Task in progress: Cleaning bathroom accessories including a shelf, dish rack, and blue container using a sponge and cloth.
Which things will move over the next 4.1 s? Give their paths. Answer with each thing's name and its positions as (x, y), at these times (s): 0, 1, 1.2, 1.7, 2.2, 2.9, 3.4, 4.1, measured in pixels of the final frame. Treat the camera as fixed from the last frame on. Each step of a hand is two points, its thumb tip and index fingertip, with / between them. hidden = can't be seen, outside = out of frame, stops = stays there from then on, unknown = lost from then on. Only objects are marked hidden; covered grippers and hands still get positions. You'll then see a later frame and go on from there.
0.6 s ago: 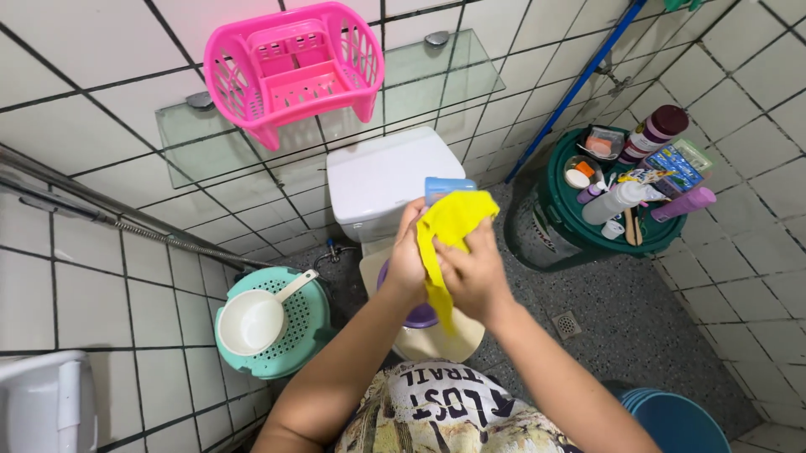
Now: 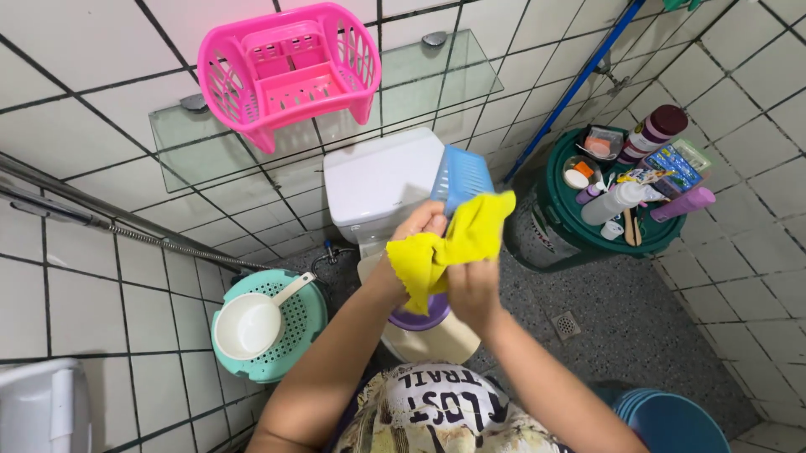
blue slotted plastic basket: (461, 191) (453, 208) (456, 193) (458, 216) (470, 220) (485, 188) (520, 205) (493, 203)
yellow cleaning cloth: (451, 244) (503, 222) (490, 236) (523, 226) (553, 259) (484, 267) (527, 224) (489, 224)
left hand: (438, 216)/(453, 216) (383, 208)/(407, 204) (385, 207)/(407, 204) (383, 220)/(406, 218) (396, 195)/(433, 198) (442, 226)/(428, 188) (442, 234)/(448, 203) (440, 230)/(441, 203)
right hand: (451, 250)/(453, 220) (522, 191)/(509, 176) (525, 211)/(493, 183) (543, 191)/(525, 185) (542, 199)/(532, 190) (474, 267)/(477, 255) (461, 225)/(475, 186) (477, 244)/(504, 226)

